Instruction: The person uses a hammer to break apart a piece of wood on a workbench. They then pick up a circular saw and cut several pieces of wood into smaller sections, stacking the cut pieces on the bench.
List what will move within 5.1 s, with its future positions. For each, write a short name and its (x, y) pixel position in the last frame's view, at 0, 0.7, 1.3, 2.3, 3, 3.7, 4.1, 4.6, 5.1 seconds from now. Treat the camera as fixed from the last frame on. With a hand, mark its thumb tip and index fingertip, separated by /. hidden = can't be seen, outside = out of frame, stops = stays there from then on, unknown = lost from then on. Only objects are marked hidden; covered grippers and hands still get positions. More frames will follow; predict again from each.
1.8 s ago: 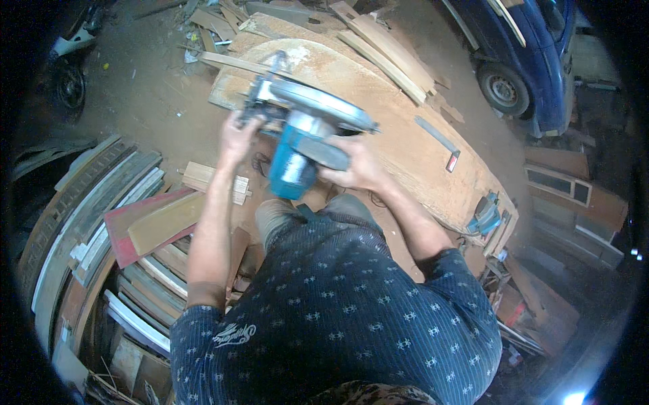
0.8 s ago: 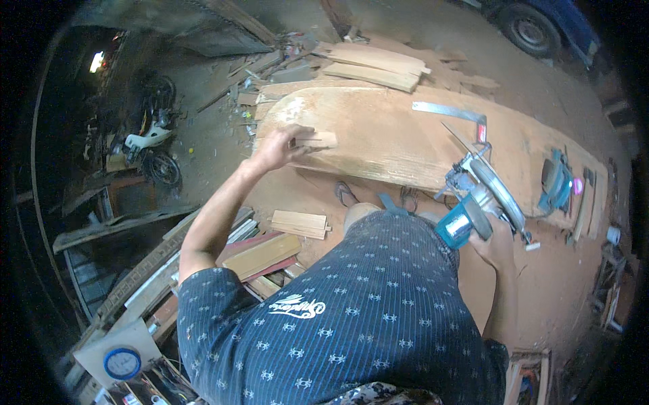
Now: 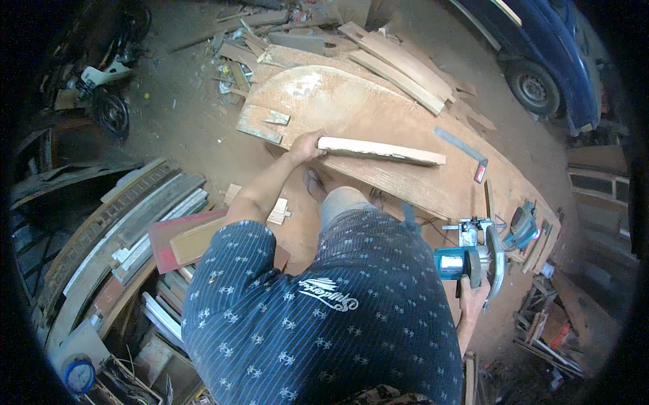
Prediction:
teal circular saw: (475, 260) (431, 229) (324, 139) (326, 131) stops
pale wooden board with dark marks: (381, 152) (321, 138) (297, 120) stops
left hand: (325, 152)/(325, 139) (278, 133)/(280, 122) (261, 186)/(261, 192) (348, 152)/(346, 151) (348, 159)/(346, 156) (342, 163)/(344, 155) (340, 165)/(344, 154) (343, 161)/(345, 156) (327, 154)/(327, 153)
right hand: (466, 278)/(472, 269) (429, 249)/(438, 243) (331, 155)/(336, 143) (373, 138)/(374, 137) (369, 143)/(371, 130) (360, 151)/(364, 125) (360, 153)/(365, 128) (362, 149)/(366, 124) (375, 127)/(365, 140)

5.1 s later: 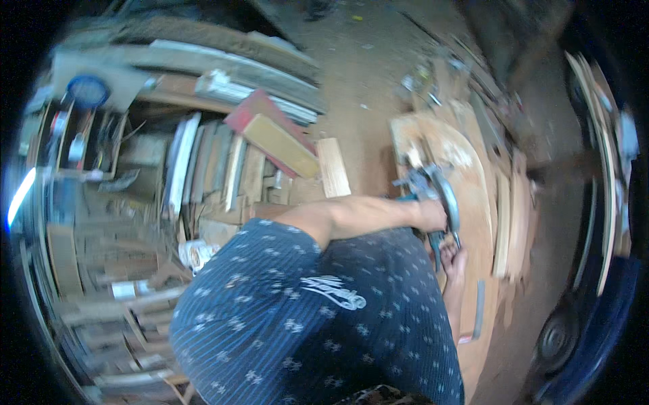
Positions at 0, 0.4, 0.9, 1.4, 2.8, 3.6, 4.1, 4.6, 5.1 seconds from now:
teal circular saw: (434, 200) (436, 201) (435, 202) (435, 214) (439, 297) (437, 281) (436, 274) (434, 266) (427, 254)
left hand: (419, 212)/(420, 211) (428, 226)/(435, 223) (429, 225)/(444, 211) (423, 197)/(419, 195) (433, 271)/(429, 266) (430, 255)/(425, 256) (428, 250)/(424, 249) (424, 243)/(420, 240) (418, 231)/(414, 228)
right hand: (461, 233)/(446, 233) (462, 239)/(452, 246) (467, 236)/(457, 243) (424, 226)/(437, 219) (428, 315)/(438, 311) (428, 298)/(438, 294) (426, 294)/(437, 286) (425, 286)/(435, 280) (417, 274)/(427, 268)

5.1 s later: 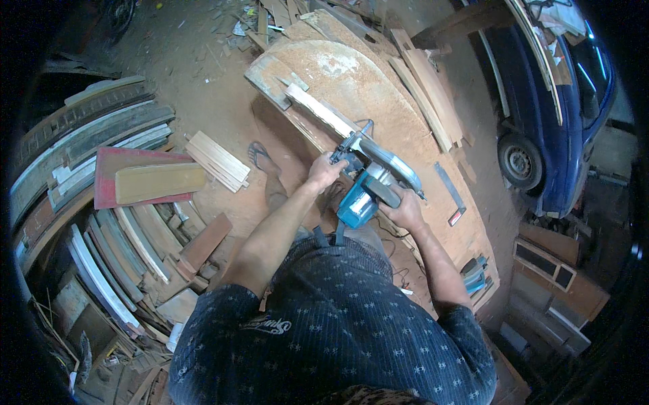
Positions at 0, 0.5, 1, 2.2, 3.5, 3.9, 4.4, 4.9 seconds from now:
teal circular saw: (372, 179) (358, 169) (344, 160) (308, 128) (304, 116) (453, 190) (467, 225) (433, 173)
left hand: (346, 162)/(339, 162) (332, 153)/(327, 153) (318, 142)/(313, 142) (285, 118)/(281, 118) (267, 100)/(264, 98) (317, 156)/(312, 155) (332, 172)/(323, 172) (369, 167)/(358, 166)
right hand: (381, 206)/(386, 193) (365, 195)/(370, 183) (349, 187)/(353, 171) (308, 157)/(317, 145) (307, 147)/(313, 132) (444, 212)/(446, 201) (462, 236)/(460, 231) (428, 190)/(426, 180)

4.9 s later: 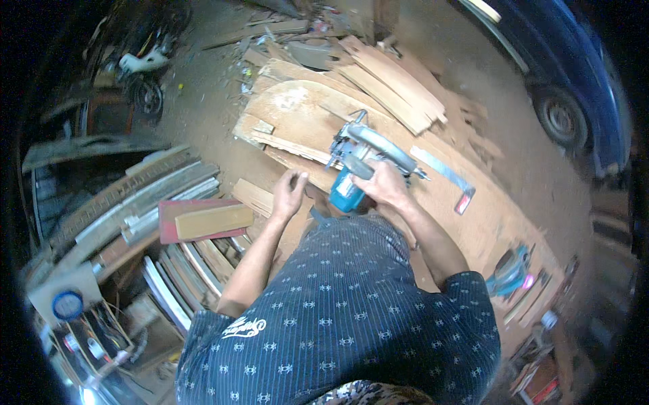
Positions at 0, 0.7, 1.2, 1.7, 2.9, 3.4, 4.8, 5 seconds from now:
teal circular saw: (360, 162) (313, 154) (316, 154) (315, 152) (318, 154) (317, 153) (334, 161) (368, 181)
left hand: (305, 176)/(303, 178) (326, 176)/(321, 163) (320, 172)/(325, 165) (325, 172)/(323, 169) (333, 173)/(331, 173) (331, 173)/(329, 173) (315, 156)/(314, 159) (346, 167)/(348, 167)
right hand: (352, 180)/(361, 170) (361, 160)/(366, 168) (364, 156)/(367, 155) (361, 157)/(369, 152) (363, 147)/(364, 150) (373, 149)/(372, 161) (332, 183)/(337, 168) (372, 211)/(375, 196)

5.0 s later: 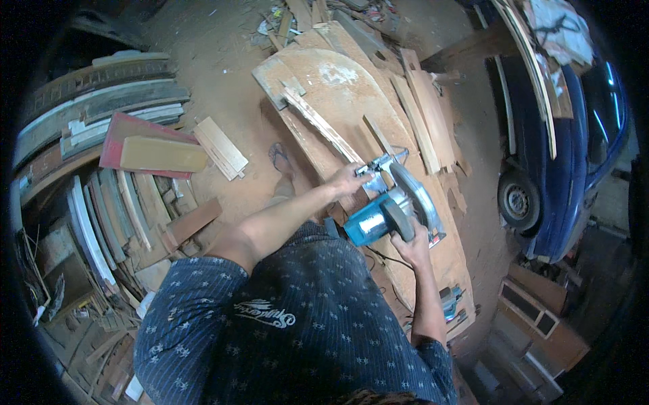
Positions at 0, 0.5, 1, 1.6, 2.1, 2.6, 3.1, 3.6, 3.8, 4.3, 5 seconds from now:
teal circular saw: (392, 202) (401, 242) (387, 226) (366, 207) (342, 183) (298, 137) (267, 99) (332, 130) (439, 211) (461, 272) (455, 269)
pale wooden board with dark marks: (322, 126) (322, 126) (322, 126) (322, 126) (322, 126) (322, 126) (322, 126) (322, 126) (322, 126) (336, 143) (384, 204)
left hand: (373, 177)/(367, 174) (378, 215)/(370, 208) (363, 200)/(356, 197) (349, 184)/(341, 181) (333, 166)/(327, 165) (297, 130)/(292, 129) (263, 96)/(261, 98) (287, 118)/(287, 120) (329, 143)/(322, 146) (348, 145)/(337, 148) (365, 188)/(354, 188)
right hand: (394, 234)/(398, 220) (398, 266)/(403, 255) (386, 243)/(392, 234) (371, 226)/(378, 218) (355, 206)/(363, 199) (310, 164)/(319, 153) (266, 124)/(282, 116) (335, 172)/(348, 158) (443, 226)/(441, 207) (442, 256)/(445, 254) (398, 209)/(391, 198)

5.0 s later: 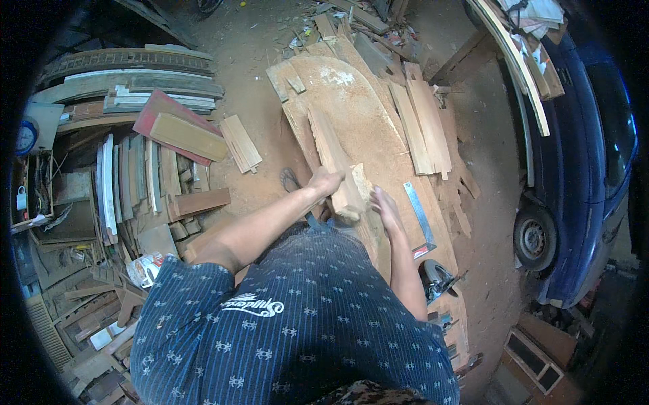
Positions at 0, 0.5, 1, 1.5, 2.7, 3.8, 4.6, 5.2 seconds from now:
pale wooden board with dark marks: (335, 164) (296, 173) (243, 174) (237, 201) (233, 33) hidden hidden hidden
light tan sawn plank: hidden (349, 165) (299, 129) (248, 143) stops
left hand: (342, 172)/(335, 176) (285, 194)/(289, 191) (218, 227)/(218, 214) (190, 238)/(199, 232) (228, 275)/(235, 275) (240, 308)/(243, 306) (220, 290)/(211, 287) (242, 306)/(240, 299)
right hand: (371, 195)/(371, 191) (341, 190)/(339, 188) (267, 181)/(279, 175) (191, 235)/(195, 243) (146, 154)/(169, 129) (296, 244)/(300, 245) (300, 295)/(306, 290) (278, 299)/(288, 302)

